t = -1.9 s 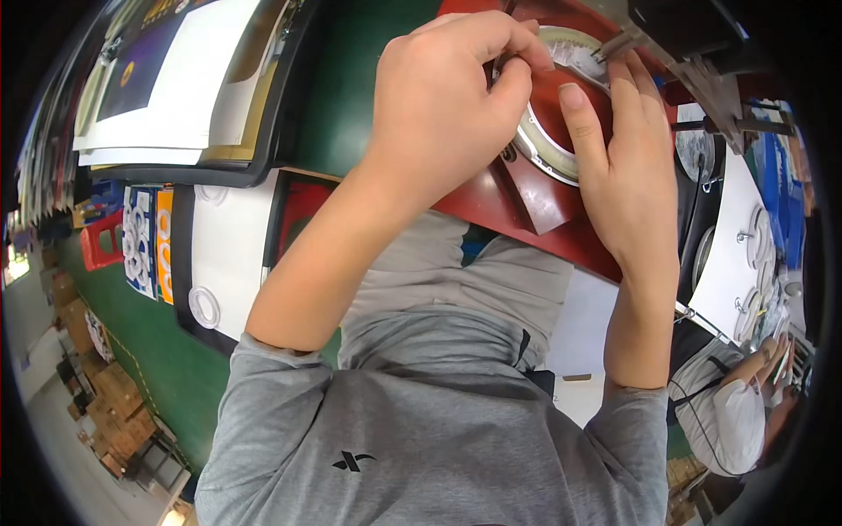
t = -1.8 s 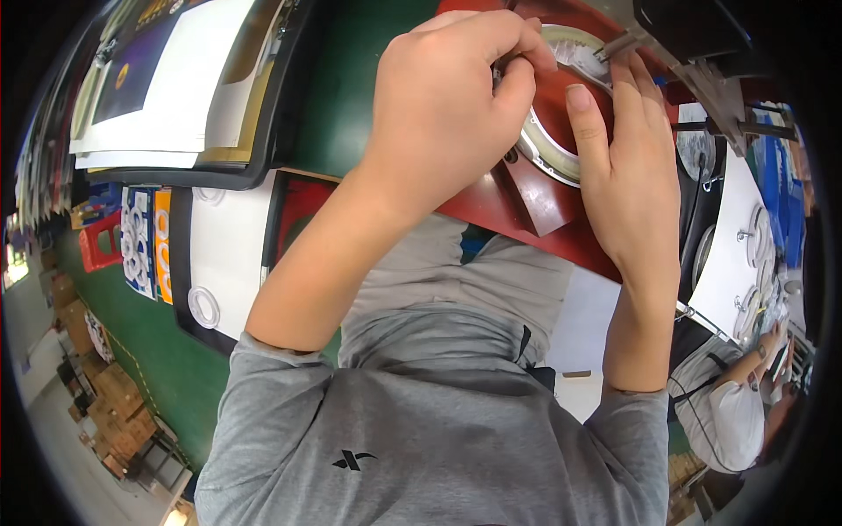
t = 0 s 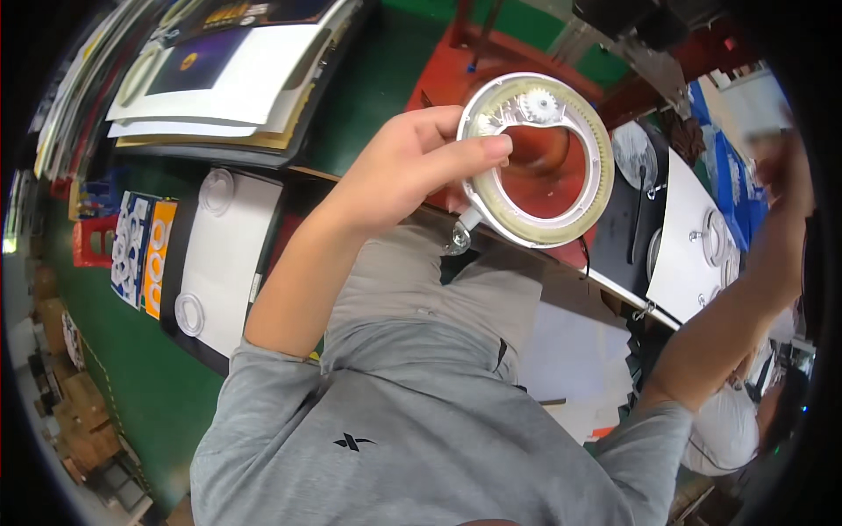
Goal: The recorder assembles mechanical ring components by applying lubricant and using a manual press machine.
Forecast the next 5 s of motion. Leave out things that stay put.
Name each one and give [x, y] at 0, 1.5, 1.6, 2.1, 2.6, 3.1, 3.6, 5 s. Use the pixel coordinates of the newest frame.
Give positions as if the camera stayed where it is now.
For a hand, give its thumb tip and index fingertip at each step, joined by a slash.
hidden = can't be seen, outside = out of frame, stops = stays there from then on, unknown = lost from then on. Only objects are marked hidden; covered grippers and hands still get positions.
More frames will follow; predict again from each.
assembled white ring with metal clasp: [535, 160] [695, 312] [695, 310] [699, 294] stops
white ring housing plate: [189, 314] [189, 314] [189, 314] [189, 314] [189, 314] [192, 313] hidden [519, 124]
left hand: [497, 144]/[500, 157] [532, 352]/[546, 338] [529, 351]/[544, 338] [482, 312]/[484, 301] [216, 263]/[208, 269] [227, 305]/[204, 305] [214, 291]/[213, 292] [482, 172]/[503, 145]

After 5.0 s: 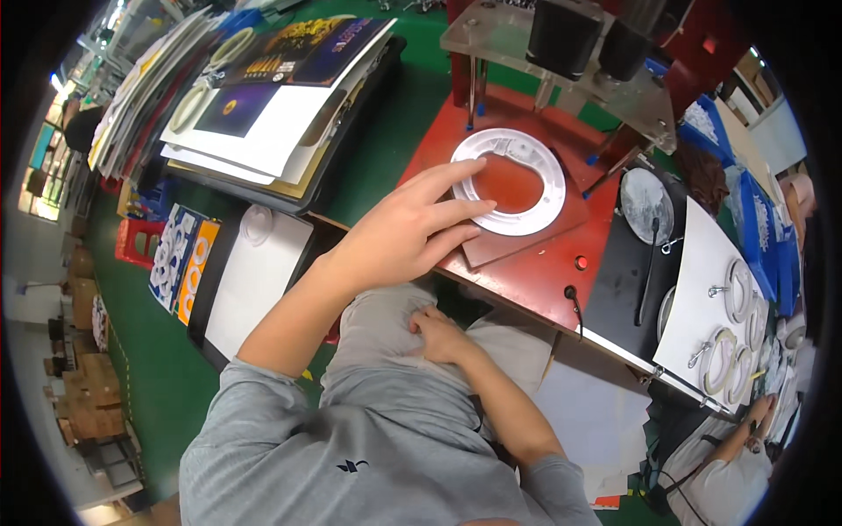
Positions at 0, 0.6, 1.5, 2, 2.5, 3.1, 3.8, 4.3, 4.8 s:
white ring housing plate: [508, 181] [525, 195] stops
left hand: [469, 230]/[489, 204] [342, 205]/[451, 202] [324, 243]/[462, 229] [446, 295]/[482, 239] [441, 312]/[476, 254] [443, 315]/[483, 269] [449, 331]/[486, 277] [449, 334]/[484, 279] [452, 321]/[479, 271]
right hand: [412, 354]/[416, 332] [412, 344]/[416, 336] [409, 328]/[412, 320] [414, 321]/[416, 311] [463, 353]/[475, 334] [493, 332]/[525, 298] [478, 344]/[484, 333] [474, 344]/[477, 335] [472, 347]/[465, 342]

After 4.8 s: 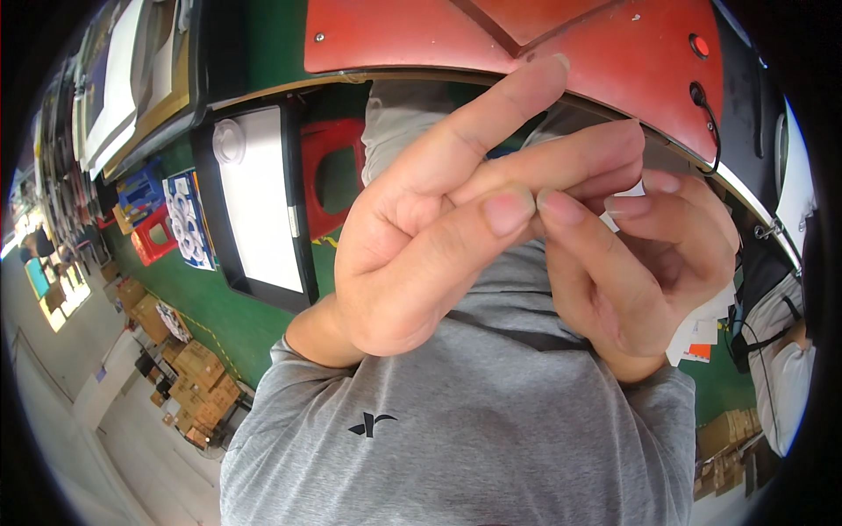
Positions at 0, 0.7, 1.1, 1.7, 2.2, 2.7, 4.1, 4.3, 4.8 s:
translucent toothed gear ring with clasp: hidden hidden hidden [40, 179] [85, 133] [207, 210] [529, 141] [571, 125] [537, 93]
left hand: [512, 188]/[533, 62] [510, 210]/[531, 68] [517, 207]/[532, 54] unknown
right hand: [556, 208]/[547, 215] [540, 209]/[566, 215] [546, 207]/[553, 213] [447, 239]/[445, 232] [452, 216]/[453, 209] [402, 217]/[401, 205] [597, 131]/[589, 35] [685, 180]/[663, 24] [744, 92]/[763, 95]

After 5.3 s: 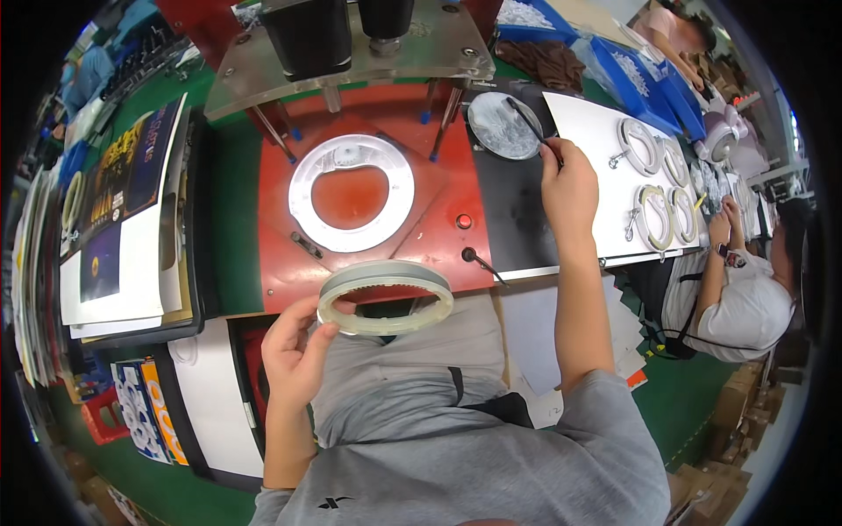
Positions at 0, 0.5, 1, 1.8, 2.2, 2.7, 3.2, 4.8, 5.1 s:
translucent toothed gear ring with clasp: [385, 297] [382, 338] [429, 345] [392, 374] [394, 388] [389, 300] [391, 210] [357, 163] [367, 153]
black lubricant brush: [533, 129] [538, 158] [548, 220] [517, 270] [561, 184] [534, 168] [536, 188] stops
left hand: [336, 325]/[330, 297] [311, 337]/[311, 308] [327, 319]/[334, 283] [307, 338]/[294, 309] [318, 352]/[290, 312] [309, 319]/[298, 282] [327, 224]/[305, 207] [381, 197]/[360, 166] [394, 184]/[368, 154]
right hand: [549, 149]/[553, 149] [565, 183]/[567, 177] [579, 249]/[561, 233] [593, 270]/[586, 237] [579, 211]/[577, 193] [550, 196]/[551, 182] [400, 260]/[403, 226] unknown

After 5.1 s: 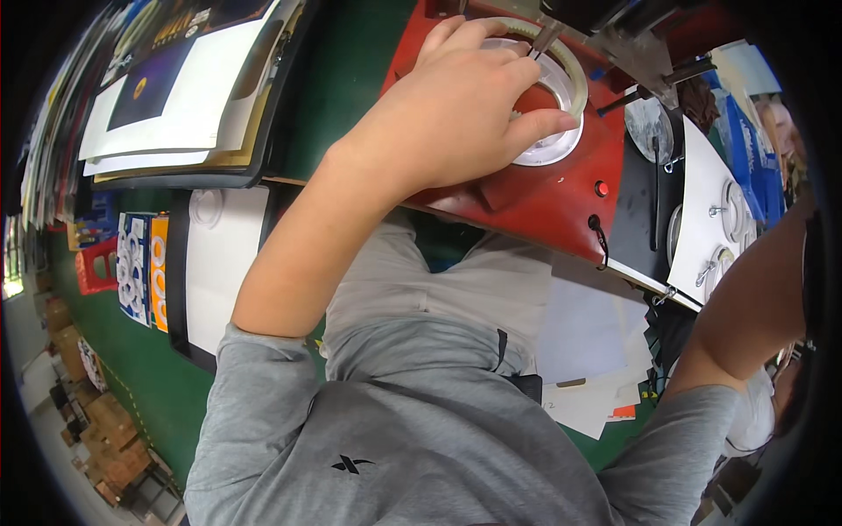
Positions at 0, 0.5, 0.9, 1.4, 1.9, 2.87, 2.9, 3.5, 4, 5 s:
translucent toothed gear ring with clasp: [524, 76] [454, 64] [512, 79] [512, 79] [512, 77] [514, 77] [515, 77] [515, 81] [520, 93] [510, 101]
left hand: [566, 121]/[538, 77] [490, 114]/[499, 77] [362, 114]/[361, 99] [355, 112]/[356, 101] [495, 143]/[499, 127] [451, 130]/[461, 120] [450, 130]/[461, 120] [443, 152]/[466, 131] [426, 155]/[458, 128] [450, 98]/[441, 82]

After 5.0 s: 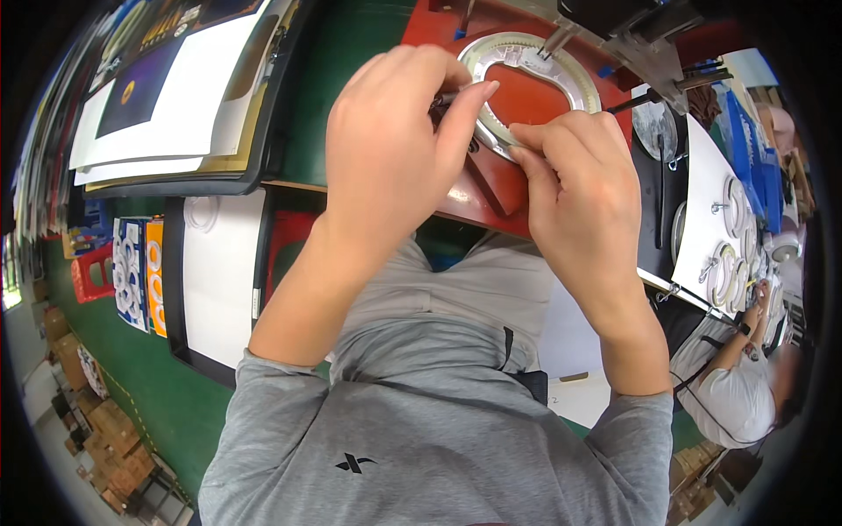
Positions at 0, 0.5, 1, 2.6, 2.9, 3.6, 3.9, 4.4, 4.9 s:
white ring housing plate: [526, 100] [526, 100] [519, 102] [524, 109] [549, 243] [720, 261] [730, 198] [713, 177] [713, 177]
translucent toothed gear ring with clasp: [529, 97] [527, 96] [512, 97] [530, 111] [556, 249] [724, 265] [732, 199] [713, 177] [713, 177]
left hand: [470, 92]/[461, 76] [475, 79]/[486, 67] [465, 73]/[480, 69] [511, 117]/[494, 97] [484, 306]/[499, 231] [580, 334]/[599, 308] [555, 336]/[563, 325] [498, 321]/[498, 310] [235, 256]/[235, 253]
right hand: [528, 156]/[530, 141] [530, 163]/[522, 136] [541, 87]/[564, 54] unknown

